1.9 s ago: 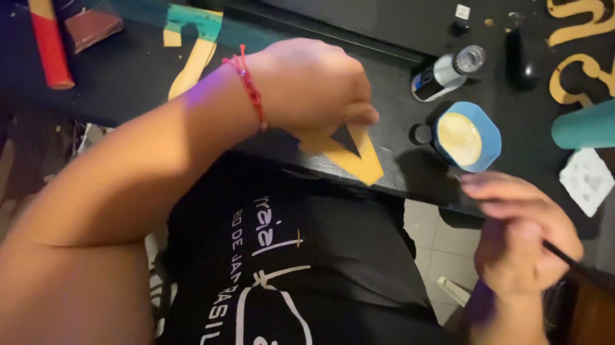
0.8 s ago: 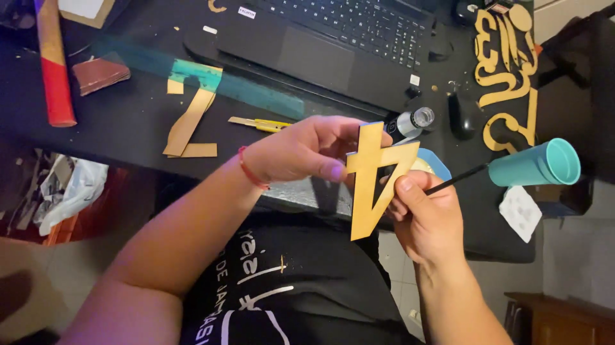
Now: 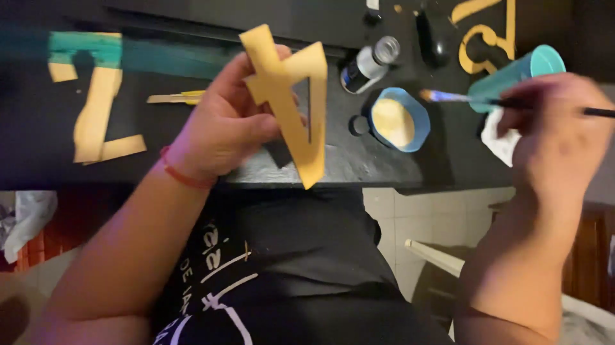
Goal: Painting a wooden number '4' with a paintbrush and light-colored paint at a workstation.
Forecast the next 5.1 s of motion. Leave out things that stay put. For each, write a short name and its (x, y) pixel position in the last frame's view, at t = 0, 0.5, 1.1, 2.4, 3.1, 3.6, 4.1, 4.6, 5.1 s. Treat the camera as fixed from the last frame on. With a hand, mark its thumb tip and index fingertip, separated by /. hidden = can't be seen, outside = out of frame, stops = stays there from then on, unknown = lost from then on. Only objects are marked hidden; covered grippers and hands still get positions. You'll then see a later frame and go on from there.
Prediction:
wooden number 4: (291, 101) (285, 97) (286, 101) (293, 124) (290, 125) (290, 128) (295, 132) (298, 130) (292, 140)
black-handled paintbrush: (519, 103) (504, 129) (490, 132) (442, 201) (440, 187) (467, 167) (457, 151) (447, 144) (454, 124)
left hand: (277, 128)/(282, 56) (278, 123)/(273, 52) (275, 123)/(276, 55) (270, 141)/(289, 81) (264, 144)/(287, 83) (266, 146)/(289, 83) (273, 152)/(294, 89) (277, 150)/(295, 85) (268, 158)/(292, 99)
right hand: (563, 76)/(509, 96) (473, 123)/(472, 126) (458, 126)/(457, 131) (414, 191)/(423, 189) (426, 183)/(433, 179) (459, 174)/(486, 165) (457, 158)/(467, 150) (450, 161)/(464, 145) (447, 132)/(467, 117)

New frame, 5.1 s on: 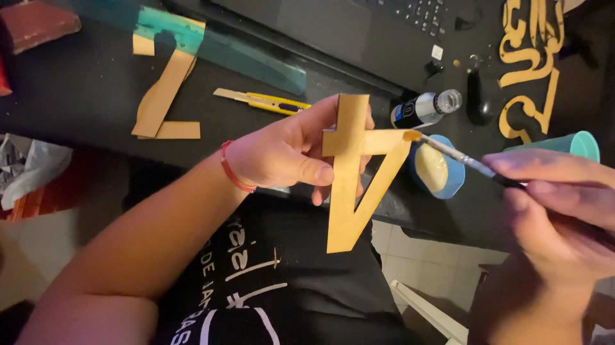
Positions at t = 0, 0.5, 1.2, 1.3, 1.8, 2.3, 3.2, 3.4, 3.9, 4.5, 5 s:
wooden number 4: (359, 166) (354, 174) (352, 178) (352, 176) (349, 171) (346, 157) (327, 140) (338, 148) (349, 168) (350, 169) (355, 165)
black-handled paintbrush: (519, 189) (532, 195) (514, 220) (531, 193) (538, 205) (450, 282) (478, 270) (427, 292) (406, 212) (563, 287) (493, 229)
left hand: (334, 177)/(367, 127) (329, 181)/(365, 137) (326, 187)/(363, 141) (324, 185)/(362, 141) (323, 180)/(362, 133) (313, 164)/(355, 107) (292, 138)/(331, 84) (308, 148)/(338, 95) (320, 174)/(357, 114) (325, 176)/(358, 124) (331, 171)/(363, 126)
right hand: (508, 195)/(535, 186) (517, 196)/(546, 197) (491, 226)/(504, 206) (513, 185)/(536, 189) (538, 213)/(559, 207) (442, 291)/(449, 289) (466, 273)/(454, 258) (397, 254)/(382, 260) (410, 200)/(389, 192) (537, 244)/(515, 195) (511, 257)/(503, 226)

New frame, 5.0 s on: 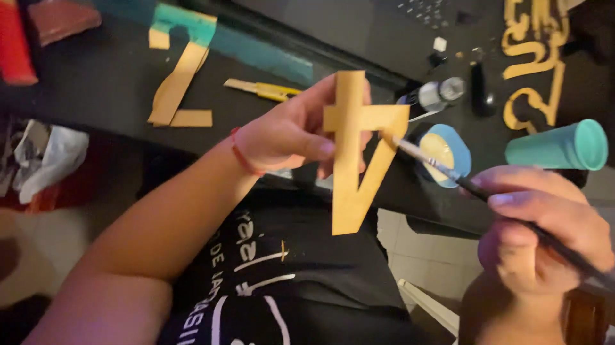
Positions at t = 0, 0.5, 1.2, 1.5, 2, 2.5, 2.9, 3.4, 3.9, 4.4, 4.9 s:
wooden number 4: (359, 145) (358, 141) (356, 144) (353, 158) (369, 150) (372, 144) (370, 144) (364, 133) (369, 140) (371, 138) (368, 133)
black-handled paintbrush: (495, 204) (456, 249) (453, 297) (484, 225) (474, 210) (475, 210) (524, 186) (478, 182) (493, 199) (487, 192) (486, 209)
left hand: (337, 150)/(367, 107) (335, 151)/(361, 101) (329, 156)/(361, 100) (326, 166)/(362, 120) (353, 170)/(370, 114) (354, 160)/(369, 102) (350, 158)/(366, 100) (341, 139)/(371, 91) (351, 152)/(374, 108) (350, 149)/(370, 100) (348, 147)/(363, 86)
right hand: (512, 229)/(506, 202) (490, 294)/(468, 257) (478, 324)/(468, 310) (514, 254)/(490, 227) (471, 217)/(465, 201) (477, 204)/(463, 192) (548, 183)/(525, 179) (466, 180)/(468, 173) (466, 181)/(467, 178) (477, 178)/(471, 179) (472, 189)/(490, 200)

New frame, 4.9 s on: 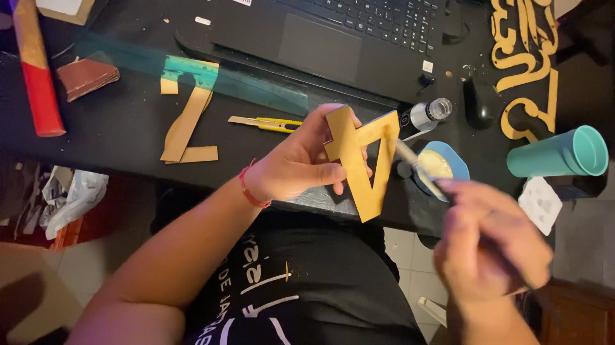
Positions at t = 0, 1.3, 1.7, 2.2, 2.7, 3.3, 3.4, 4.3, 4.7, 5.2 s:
black-handled paintbrush: (476, 225) (517, 225) (524, 204) (408, 254) (412, 246) (472, 212) (493, 215) (481, 229) (450, 237) (457, 229)
right hand: (461, 207)/(478, 216) (519, 213)/(501, 234) (528, 185)/(523, 198) (395, 246)/(400, 246) (396, 235)/(399, 232) (463, 190)/(465, 206) (481, 185)/(482, 205) (468, 205)/(478, 223) (440, 223)/(439, 237) (448, 209)/(448, 218)

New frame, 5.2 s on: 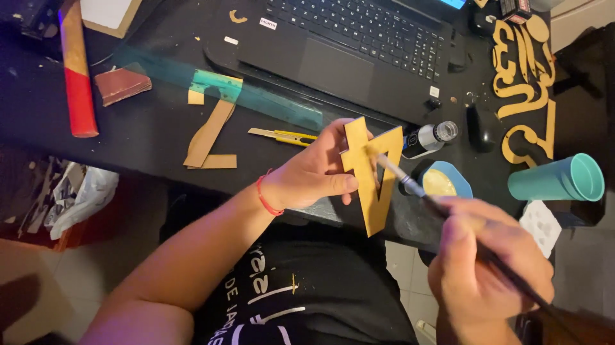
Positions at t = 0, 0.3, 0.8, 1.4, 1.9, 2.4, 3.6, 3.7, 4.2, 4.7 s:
wooden number 4: (371, 169) (371, 169) (373, 175) (371, 181) (371, 181) (373, 179) (369, 167) (370, 168) (368, 161) (370, 175)
black-handled paintbrush: (466, 237) (437, 244) (505, 215) (461, 247) (472, 244) (445, 226) (427, 280) (445, 262) (418, 276) (481, 181)
left hand: (357, 183)/(365, 133) (360, 181)/(367, 135) (356, 183)/(370, 142) (349, 186)/(378, 147) (351, 189)/(381, 146) (350, 185)/(381, 145) (346, 174)/(372, 128) (348, 175)/(370, 131) (342, 167)/(363, 122) (345, 180)/(370, 135)
right hand: (457, 218)/(457, 226) (419, 220)/(420, 229) (505, 197)/(503, 217) (441, 237)/(446, 234) (441, 242)/(437, 231) (439, 252)/(443, 232) (417, 290)/(417, 276) (425, 277)/(417, 258) (405, 291)/(408, 276) (479, 195)/(474, 166)

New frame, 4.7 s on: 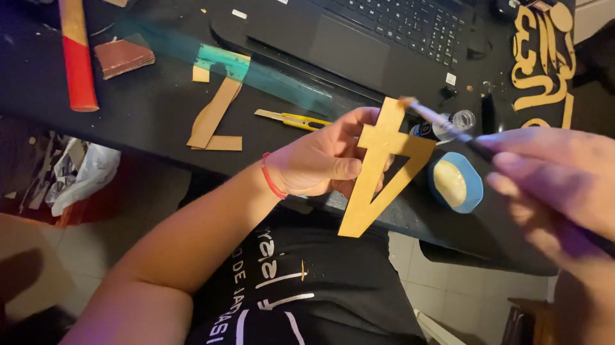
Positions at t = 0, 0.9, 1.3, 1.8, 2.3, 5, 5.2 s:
wooden number 4: (385, 164) (384, 175) (385, 178) (384, 178) (384, 181) (487, 254) (537, 251)
black-handled paintbrush: (509, 174) (526, 145) (514, 140) (516, 170) (521, 168) hidden outside
left hand: (360, 168)/(388, 122) (359, 179)/(393, 135) (357, 180)/(392, 136) (361, 182)/(391, 140) (363, 184)/(396, 141) (486, 241)/(479, 208) (542, 244)/(521, 213)
right hand: (505, 190)/(503, 158) (538, 136)/(540, 136) (537, 144)/(532, 125) (593, 177)/(563, 182) (523, 179)/(514, 169) unknown

